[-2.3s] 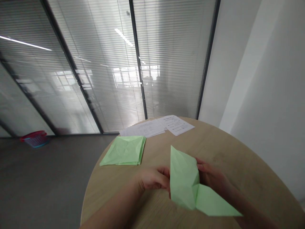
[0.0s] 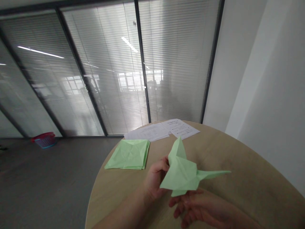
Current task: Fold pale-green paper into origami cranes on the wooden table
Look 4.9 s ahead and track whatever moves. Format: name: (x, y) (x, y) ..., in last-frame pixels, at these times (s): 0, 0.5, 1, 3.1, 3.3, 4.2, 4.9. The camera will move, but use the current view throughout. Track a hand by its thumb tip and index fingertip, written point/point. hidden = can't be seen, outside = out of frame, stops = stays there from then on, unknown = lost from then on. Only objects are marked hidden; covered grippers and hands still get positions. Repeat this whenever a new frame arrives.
pale-green origami paper sheet: (184, 173) (189, 177) (185, 167) (187, 166) (189, 165) (186, 177) (188, 181)
left hand: (171, 172)/(177, 162) (177, 160)/(182, 160) (166, 151)/(171, 149) (177, 158)/(174, 153) (172, 159)/(169, 148) (177, 167)/(183, 167) (175, 166)/(178, 170)
right hand: (182, 203)/(174, 200) (195, 175)/(185, 174) (199, 170)/(190, 167) (194, 164)/(189, 163) (198, 161)/(193, 166) (186, 174)/(182, 174) (193, 177)/(187, 173)

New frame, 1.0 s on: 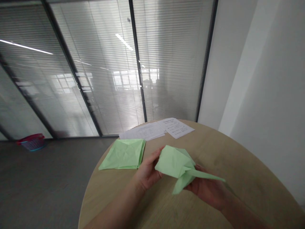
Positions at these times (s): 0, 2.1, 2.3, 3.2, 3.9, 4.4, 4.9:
pale-green origami paper sheet: (180, 165) (182, 164) (183, 163) (181, 175) (182, 178) (179, 176) (180, 167)
left hand: (162, 150)/(166, 148) (172, 156)/(169, 152) (167, 158)/(164, 148) (172, 166)/(178, 165) (170, 165)/(173, 168) (161, 163)/(170, 161) (164, 163)/(169, 160)
right hand: (193, 167)/(184, 165) (188, 162)/(184, 162) (193, 159)/(188, 164) (180, 172)/(177, 172) (187, 175)/(182, 171) unknown

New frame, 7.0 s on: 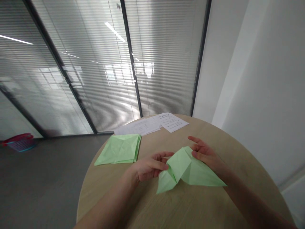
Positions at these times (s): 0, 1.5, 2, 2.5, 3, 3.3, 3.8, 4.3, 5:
pale-green origami paper sheet: (186, 168) (177, 152) (171, 146) (170, 150) (182, 153) (181, 155) (181, 158) (181, 154) (177, 173)
left hand: (168, 169)/(174, 156) (160, 143)/(167, 144) (152, 139)/(158, 139) (154, 140)/(154, 142) (165, 155)/(165, 140) (162, 153)/(165, 147) (160, 151)/(166, 147) (158, 148)/(164, 145) (155, 161)/(155, 161)
right hand: (191, 152)/(188, 138) (178, 163)/(180, 155) (184, 155)/(180, 150) (188, 150)/(182, 148) (189, 146)/(187, 144) (189, 147)/(187, 145) (189, 154)/(187, 147) unknown

